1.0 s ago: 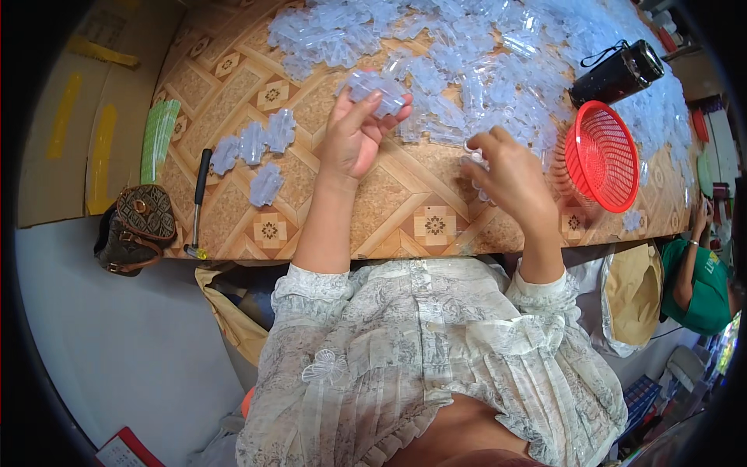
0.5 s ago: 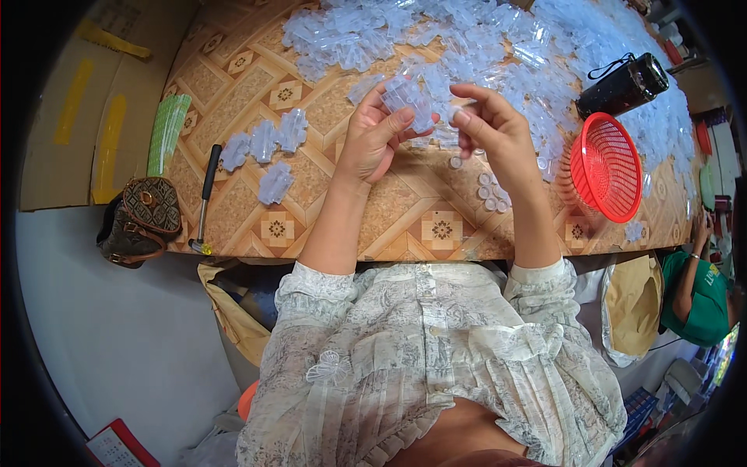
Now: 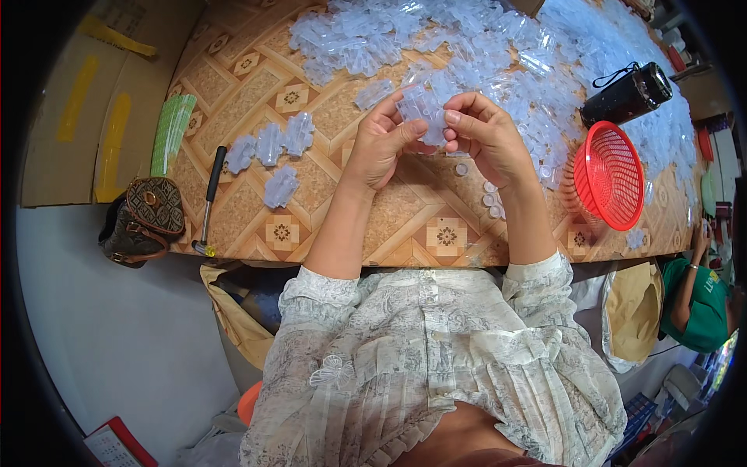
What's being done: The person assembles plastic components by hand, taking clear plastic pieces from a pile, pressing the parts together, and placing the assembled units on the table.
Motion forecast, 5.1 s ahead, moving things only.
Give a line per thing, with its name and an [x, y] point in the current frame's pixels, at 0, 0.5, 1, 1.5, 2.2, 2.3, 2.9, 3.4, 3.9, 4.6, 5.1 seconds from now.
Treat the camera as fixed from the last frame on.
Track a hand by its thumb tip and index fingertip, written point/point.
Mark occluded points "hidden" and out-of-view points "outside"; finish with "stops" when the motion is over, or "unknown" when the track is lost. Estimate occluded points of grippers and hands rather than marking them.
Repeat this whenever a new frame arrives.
clear plastic housing: [424, 113] [410, 111] [384, 139] [378, 140] [351, 138] [348, 138] [324, 137] stops
clear plastic half shell: [373, 93] [373, 93] [373, 93] [373, 93] [373, 93] [373, 93] [376, 84] [408, 94] [436, 102] stops
clear plastic half shell: hidden hidden hidden hidden hidden hidden [478, 99] [476, 99] [461, 103] [448, 105] [444, 101]
left hand: [425, 122]/[420, 86] [406, 116]/[403, 81] [378, 156]/[373, 125] [373, 154]/[375, 125] [337, 131]/[322, 93] [368, 117]/[352, 80] [369, 99]/[364, 84] [387, 102]/[405, 80] [432, 110]/[423, 85] [436, 112]/[433, 87] [446, 116]/[436, 87]
right hand: [449, 112]/[445, 105] [435, 112]/[430, 116] [410, 138]/[402, 109] [398, 149]/[379, 118] [451, 128]/[450, 113] [472, 109]/[480, 100] [488, 93]/[482, 83] [483, 92]/[476, 78] [475, 97]/[466, 85] [460, 103]/[451, 90] [451, 112]/[455, 94]

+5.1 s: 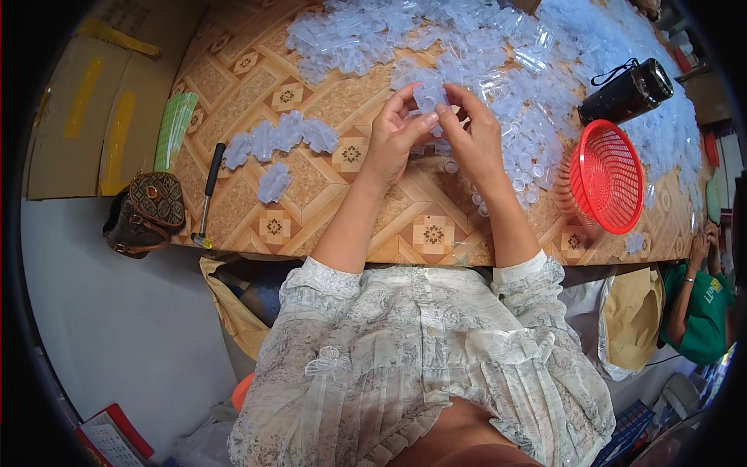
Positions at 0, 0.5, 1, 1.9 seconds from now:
clear plastic half shell: [427, 99] [386, 96] [369, 99] [355, 107]
clear plastic half shell: [432, 99] [389, 97] [371, 99] [357, 107]
bunch of clear plastic pieces: [344, 39] [344, 39] [342, 40] [458, 108]
left hand: [432, 114]/[425, 85] [382, 91]/[378, 80] [369, 95]/[358, 89] [356, 101]/[338, 102]
right hand: [438, 111]/[445, 92] [468, 100]/[473, 84] [304, 69]/[294, 46] [411, 63]/[417, 49]

